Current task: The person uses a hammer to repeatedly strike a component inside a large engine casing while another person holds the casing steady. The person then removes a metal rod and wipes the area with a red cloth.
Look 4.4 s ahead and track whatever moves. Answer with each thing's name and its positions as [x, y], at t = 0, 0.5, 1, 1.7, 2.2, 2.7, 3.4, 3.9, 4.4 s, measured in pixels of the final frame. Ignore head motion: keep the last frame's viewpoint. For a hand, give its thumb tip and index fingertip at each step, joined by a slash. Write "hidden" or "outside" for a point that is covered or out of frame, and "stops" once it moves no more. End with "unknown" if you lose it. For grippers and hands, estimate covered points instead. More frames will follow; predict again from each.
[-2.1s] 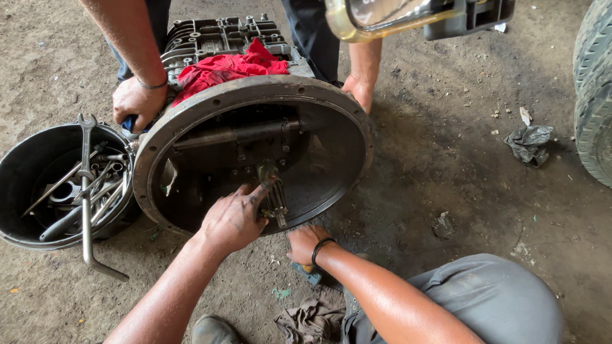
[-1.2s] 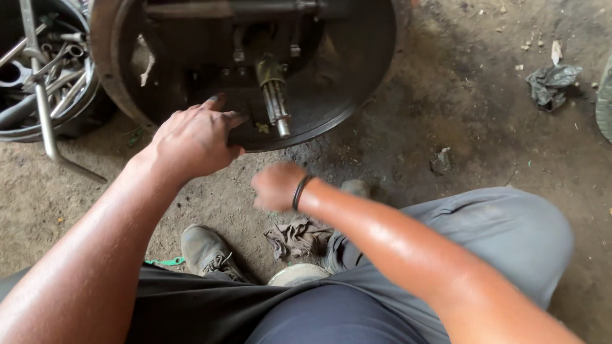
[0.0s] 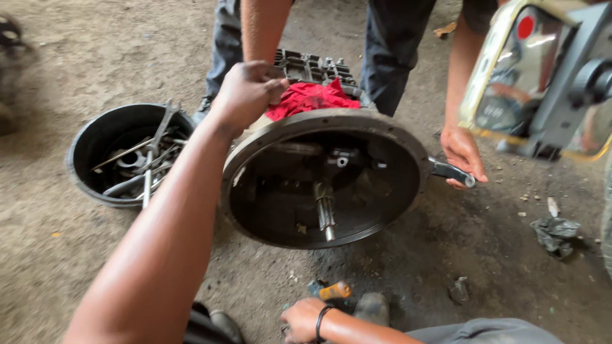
red cloth: [312, 98] [324, 106] [307, 52] [257, 168] [252, 177] [296, 233] [277, 257] [266, 292] [233, 248]
left hand: [287, 83]/[286, 80] [307, 98]/[318, 87] [270, 45]/[282, 44] [274, 212]/[278, 209] [315, 256]/[303, 233] [279, 225]/[294, 223] [290, 243]/[295, 249] [280, 260]/[276, 259] [216, 234]/[218, 241]
right hand: [290, 340]/[290, 326] [282, 311]/[275, 309] [262, 277]/[259, 269] [282, 221]/[274, 216] [278, 232]/[271, 221] [289, 227]/[278, 227] [277, 254]/[279, 265] [282, 262]/[273, 279] [247, 287]/[248, 260]

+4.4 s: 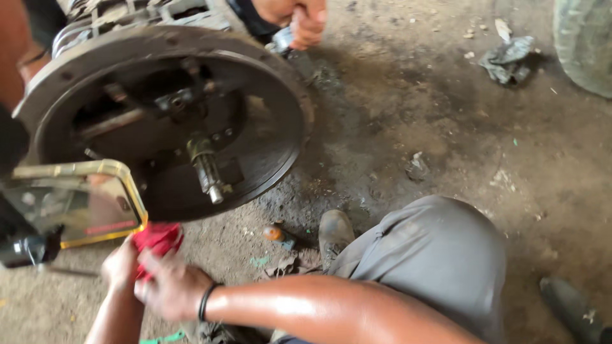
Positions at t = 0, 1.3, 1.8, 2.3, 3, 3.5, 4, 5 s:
red cloth: [158, 245] [46, 237] [71, 230] [94, 223] stops
left hand: [145, 237]/[153, 241] outside unknown
right hand: [144, 288]/[148, 258] [167, 279]/[172, 285] [275, 313]/[273, 285] outside outside outside outside outside

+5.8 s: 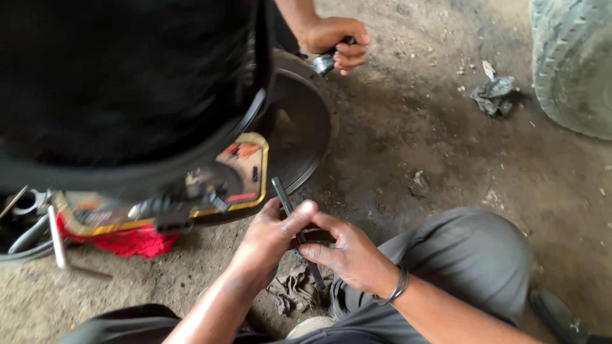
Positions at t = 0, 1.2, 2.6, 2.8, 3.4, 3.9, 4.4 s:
red cloth: [129, 242] [129, 242] [183, 284] [207, 287] [176, 300] [201, 298] [52, 262]
black smartphone: [297, 232] [257, 258] [220, 236] [212, 229] [213, 242] [209, 235] [221, 254]
left hand: [305, 202]/[304, 202] [150, 226]/[145, 203] [182, 277]/[194, 240] [209, 267]/[209, 244] [183, 277]/[185, 255] [216, 275]/[224, 262] outside/[5, 274]
right hand: [305, 249]/[296, 223] [270, 291]/[272, 233] [224, 280]/[241, 200] [233, 282]/[241, 204] [211, 289]/[237, 211] [224, 302]/[234, 209] [220, 290]/[236, 209]

